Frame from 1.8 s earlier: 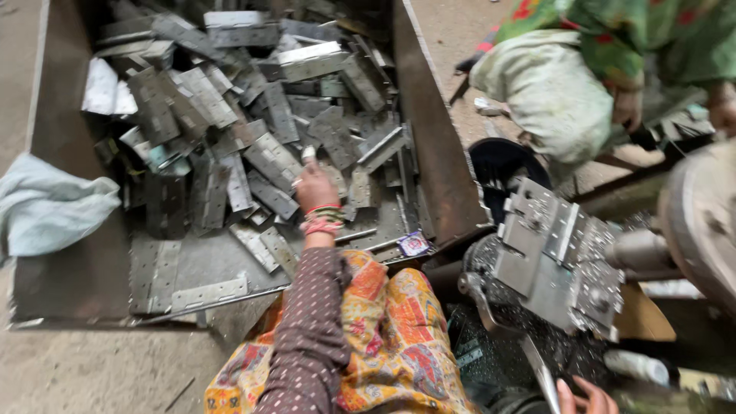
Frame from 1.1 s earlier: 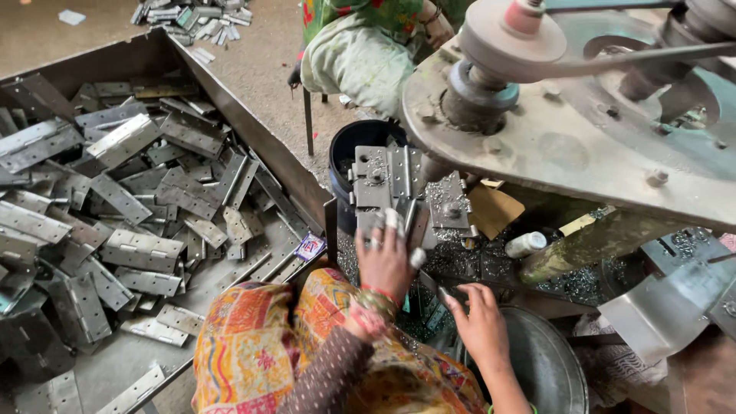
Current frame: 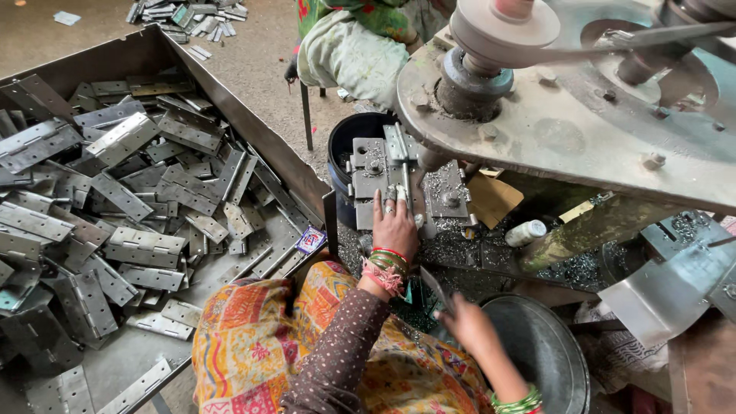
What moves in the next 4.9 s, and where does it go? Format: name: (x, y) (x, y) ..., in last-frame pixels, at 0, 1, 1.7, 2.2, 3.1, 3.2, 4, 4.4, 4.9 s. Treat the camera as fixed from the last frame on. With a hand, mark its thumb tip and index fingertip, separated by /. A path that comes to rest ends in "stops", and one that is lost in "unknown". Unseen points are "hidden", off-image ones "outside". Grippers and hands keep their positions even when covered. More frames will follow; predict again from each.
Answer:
steel hinge: (404, 190) (406, 186) (405, 169) (407, 170) (401, 211) (394, 199) (407, 204) (408, 201) (404, 192)
left hand: (407, 221)/(401, 206) (408, 213)/(405, 209) (407, 206)/(404, 207) (405, 208)/(402, 212) (392, 219)/(393, 209) (394, 210)/(392, 205) (421, 243)/(403, 217) (416, 238)/(403, 218) (406, 220)/(401, 209)
right hand: (438, 313)/(454, 309) (439, 313)/(460, 305) (441, 312)/(460, 310) (447, 296)/(462, 292) (472, 281)/(481, 273) (471, 282)/(479, 274) (456, 285)/(466, 276) (430, 322)/(448, 312) (433, 319)/(449, 315)

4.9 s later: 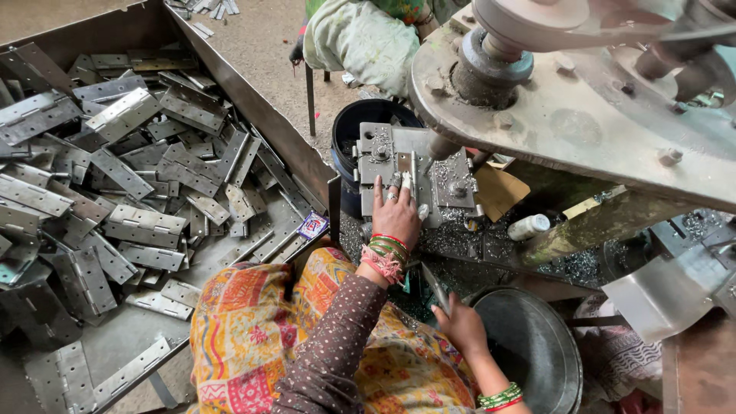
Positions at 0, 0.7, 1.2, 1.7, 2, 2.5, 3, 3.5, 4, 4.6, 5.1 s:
steel hinge: (412, 177) (414, 163) (411, 152) (408, 145) stops
steel hinge: (144, 225) (144, 225) (144, 225) (144, 225) (144, 225) (144, 225) (144, 225) (144, 225) (144, 225) (126, 213) (149, 213)
metal drill press lever: (434, 285) (433, 283) (431, 287) (446, 264) (446, 264) (446, 264) (446, 264) (440, 243) (434, 242) (453, 249) (448, 258)
left hand: (412, 206)/(407, 195) (411, 206)/(408, 197) (407, 191)/(404, 190) (334, 250)/(330, 232) (295, 233)/(288, 217) (283, 225)/(279, 214) (275, 240)/(266, 225) (263, 244)/(248, 232) (240, 253)/(211, 251) (167, 213)/(118, 225) (174, 229)/(149, 221)
right hand: (434, 307)/(450, 303) (432, 308)/(449, 307) (432, 307)/(447, 304) (413, 359)/(409, 339) outside outside (413, 373)/(398, 349) (454, 261)/(472, 255) (449, 255)/(469, 262) (468, 267)/(487, 263) (461, 272)/(481, 277)

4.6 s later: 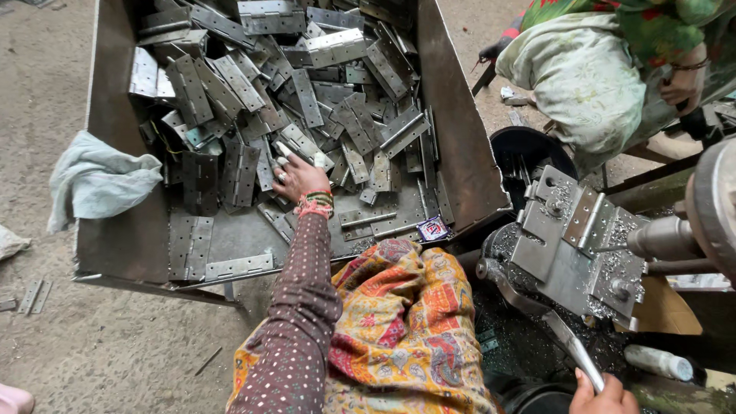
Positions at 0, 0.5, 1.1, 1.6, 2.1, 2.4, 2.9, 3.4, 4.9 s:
steel hinge: (591, 221) (591, 221) (591, 221) (591, 221) (612, 216) (606, 213) hidden hidden hidden
steel hinge: (304, 148) (317, 157) (575, 268) (593, 288) (600, 278) (593, 274) (603, 259) stops
metal drill press lever: (570, 343) (569, 353) (578, 352) (577, 356) (535, 365) (555, 358) (545, 360) (537, 361) (572, 371)
left hand: (322, 158)/(282, 150) (319, 174)/(304, 157) (552, 302)/(569, 271) (573, 317)/(565, 282) (572, 302)/(570, 275) (563, 296)/(561, 278) (571, 281)/(568, 265) (566, 286)/(565, 270) (567, 301)/(564, 291)
right hand: (578, 371)/(604, 381) (576, 377)/(598, 396) (568, 373)/(587, 386) (562, 376)/(580, 386) (525, 388)/(532, 400) (543, 384)/(560, 398) (534, 379)/(552, 396) (521, 384)/(532, 397) (587, 375)/(600, 375)

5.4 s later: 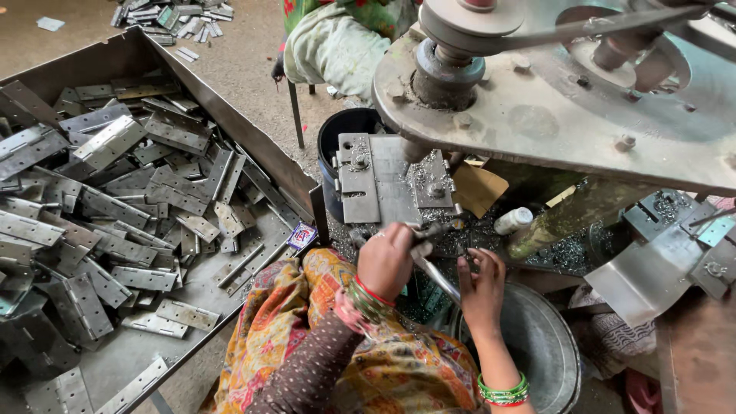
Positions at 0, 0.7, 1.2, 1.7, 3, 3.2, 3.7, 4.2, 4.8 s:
steel hinge: (412, 233) (381, 194) (396, 195) (399, 199) (395, 170) (390, 159) stops
steel hinge: (233, 217) (233, 217) (233, 217) (233, 217) (233, 217) (233, 217) (233, 217) (210, 177) (246, 204)
metal drill press lever: (435, 274) (435, 274) (433, 272) (429, 281) (431, 277) (430, 281) (437, 275) (431, 270) (452, 276)
left hand: (409, 242)/(408, 234) (383, 212)/(378, 197) (408, 225)/(392, 202) (395, 227)/(391, 210) (394, 206)/(392, 202) (392, 192)/(388, 188) (350, 220)/(348, 201) (228, 193)/(210, 173) (242, 219)/(225, 208)
right hand: (460, 261)/(470, 250) (453, 265)/(464, 256) (444, 278)/(454, 267) (436, 304)/(449, 293) (433, 301)/(451, 300) (431, 303)/(449, 303) (444, 287)/(455, 282) (448, 280)/(458, 268) (452, 297)/(463, 292)

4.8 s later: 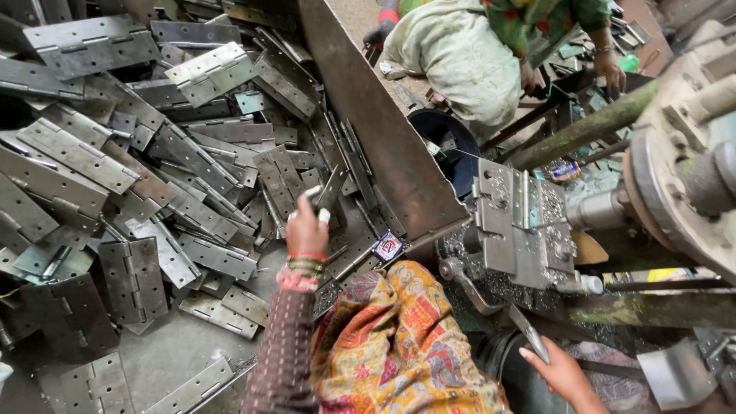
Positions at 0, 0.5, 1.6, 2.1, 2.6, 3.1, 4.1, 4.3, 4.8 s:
steel hinge: (526, 199) (526, 199) (526, 188) (527, 183) hidden hidden hidden hidden hidden
steel hinge: (329, 193) (489, 238) (529, 248) (528, 243) (522, 228) (518, 212) (519, 219) (540, 289) (548, 271)
metal drill press lever: (528, 331) (518, 330) (519, 330) (498, 331) (494, 330) (498, 334) (529, 332) (547, 350) (540, 341)
left hand: (325, 211)/(307, 192) (479, 281)/(476, 253) (541, 285)/(525, 259) (525, 289)/(521, 265) (517, 262)/(513, 241) (513, 246)/(509, 228) (509, 269)/(503, 260) (545, 319)/(540, 303) (550, 282)/(538, 266)
right hand: (522, 351)/(528, 346) (514, 352)/(529, 337) (514, 351)/(530, 345) (496, 355)/(505, 353) (492, 353)/(501, 354) (496, 355)/(506, 356) (542, 335)/(547, 328) (562, 336)/(569, 325) (562, 336)/(567, 327)

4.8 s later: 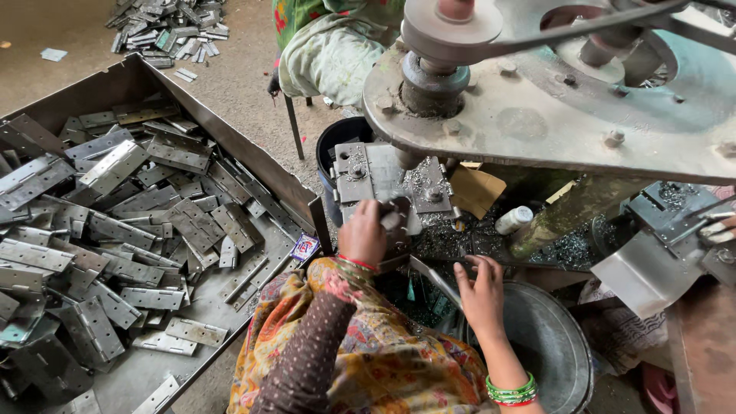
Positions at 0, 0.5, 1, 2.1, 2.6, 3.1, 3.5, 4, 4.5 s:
steel hinge: (393, 215) (379, 207) (395, 207) (393, 189) (390, 177) (385, 164) stops
metal drill press lever: (434, 278) (434, 278) (436, 281) (430, 290) (429, 293) (430, 286) (434, 277) (433, 290) (431, 277)
left hand: (392, 223)/(377, 213) (386, 220)/(380, 201) (406, 236)/(391, 217) (393, 224)/(388, 216) (393, 209)/(389, 203) (386, 201)/(384, 200) (387, 202)/(385, 196) (385, 211)/(382, 199) (212, 238)/(169, 232)
right hand: (456, 270)/(468, 261) (454, 272)/(464, 262) (446, 278)/(459, 268) (433, 314)/(446, 312) (433, 312)/(446, 310) (434, 307)/(453, 307) (437, 300)/(456, 296) (433, 311)/(449, 307) (447, 282)/(455, 270)

